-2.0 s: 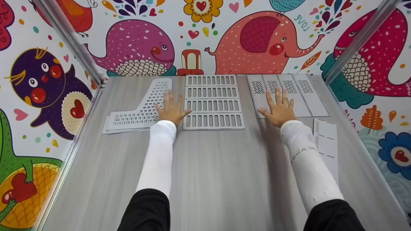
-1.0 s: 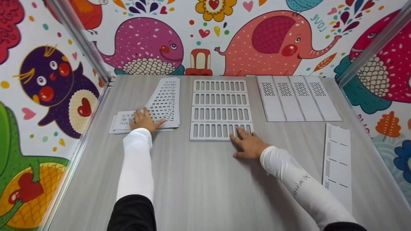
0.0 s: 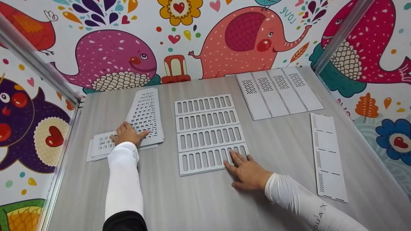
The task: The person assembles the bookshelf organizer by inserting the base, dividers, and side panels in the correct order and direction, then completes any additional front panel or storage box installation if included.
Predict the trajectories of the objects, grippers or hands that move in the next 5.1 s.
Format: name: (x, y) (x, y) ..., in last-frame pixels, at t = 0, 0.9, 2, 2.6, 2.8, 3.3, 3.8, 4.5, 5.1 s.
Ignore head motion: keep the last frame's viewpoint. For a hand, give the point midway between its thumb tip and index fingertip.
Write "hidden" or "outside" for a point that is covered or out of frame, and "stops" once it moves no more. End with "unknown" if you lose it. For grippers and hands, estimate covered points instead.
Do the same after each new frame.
gray slotted base panel: (210, 133) (211, 133) (211, 133) (211, 132) (213, 136) (215, 144) (219, 145) (230, 178) (232, 169)
gray L-shaped perforated divider: (142, 124) (146, 97) (229, 96) (263, 80) (266, 81) (262, 88) (266, 90) (272, 90) (277, 91)
left hand: (137, 128) (147, 104) (235, 117) (205, 138) (205, 143) (197, 137) (197, 139) (219, 154) (209, 153)
right hand: (227, 176) (218, 167) (230, 116) (265, 97) (271, 95) (270, 102) (278, 105) (282, 105) (287, 107)

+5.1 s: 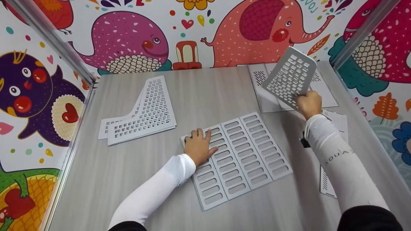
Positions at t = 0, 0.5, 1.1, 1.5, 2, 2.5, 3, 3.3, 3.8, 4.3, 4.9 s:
gray slotted base panel: (234, 158) (219, 137) (219, 136) (215, 134) (214, 138) stops
gray L-shaped perforated divider: (289, 83) (280, 83) (270, 84) (273, 85) (262, 88) (262, 84) (254, 80) (254, 75) (245, 85) (260, 83) (264, 73)
gray four-section back panel: (293, 87) (293, 87) (293, 87) (293, 87) (293, 87) (293, 87) (293, 87) (293, 87) (289, 84) (307, 84) (311, 83)
left hand: (214, 141) (195, 142) (213, 140) (211, 140) (210, 145) stops
right hand: (298, 101) (289, 100) (281, 101) (288, 98) (279, 99) (274, 98) (262, 99) (255, 93) (242, 88) (262, 85) (274, 83)

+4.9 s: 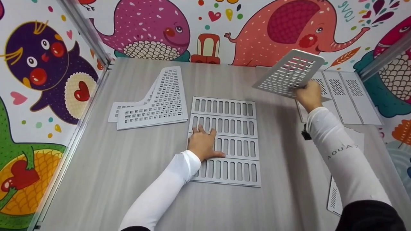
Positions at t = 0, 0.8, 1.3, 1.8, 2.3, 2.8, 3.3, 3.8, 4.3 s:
gray L-shaped perforated divider: (286, 78) (278, 92) (280, 91) (278, 87) (280, 86) (275, 82) (273, 82) (271, 80) (253, 79)
left hand: (219, 145) (219, 145) (219, 145) (220, 146) (223, 134) (221, 130) (220, 131) unknown
right hand: (295, 90) (294, 102) (295, 100) (293, 97) (295, 95) (282, 92) (276, 96) (274, 97) (259, 97)

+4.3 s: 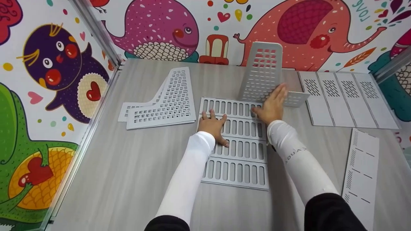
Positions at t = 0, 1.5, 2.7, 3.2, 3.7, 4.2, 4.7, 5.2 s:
gray L-shaped perforated divider: (262, 80) (255, 79) (254, 79) (254, 81) (251, 79) (250, 79) (245, 79) (238, 77)
right hand: (268, 99) (264, 100) (277, 110) (277, 110) (277, 111) (276, 110) (274, 111) (270, 109)

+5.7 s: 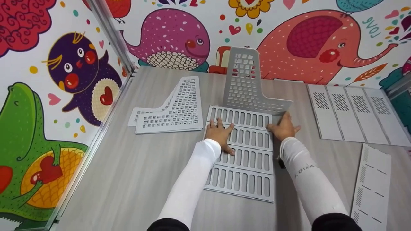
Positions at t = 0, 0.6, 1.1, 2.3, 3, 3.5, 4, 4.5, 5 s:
gray L-shaped perforated divider: (245, 87) (234, 86) (231, 90) (239, 76) stops
gray L-shaped perforated divider: (182, 108) (182, 108) (182, 108) (182, 109) (180, 116) (179, 104) (187, 100) (211, 102) (226, 103)

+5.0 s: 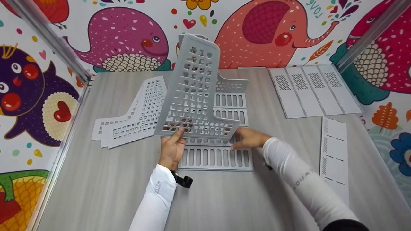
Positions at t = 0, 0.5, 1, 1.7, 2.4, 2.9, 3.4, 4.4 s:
gray L-shaped perforated divider: (191, 99) (222, 96) (267, 83) (277, 92) (272, 94) (269, 91) (266, 86) (255, 88)
left hand: (178, 125) (202, 119) (203, 139) stops
right hand: (226, 141) (225, 120) (259, 96) (282, 106) (279, 108) (279, 103) (277, 95) (262, 104)

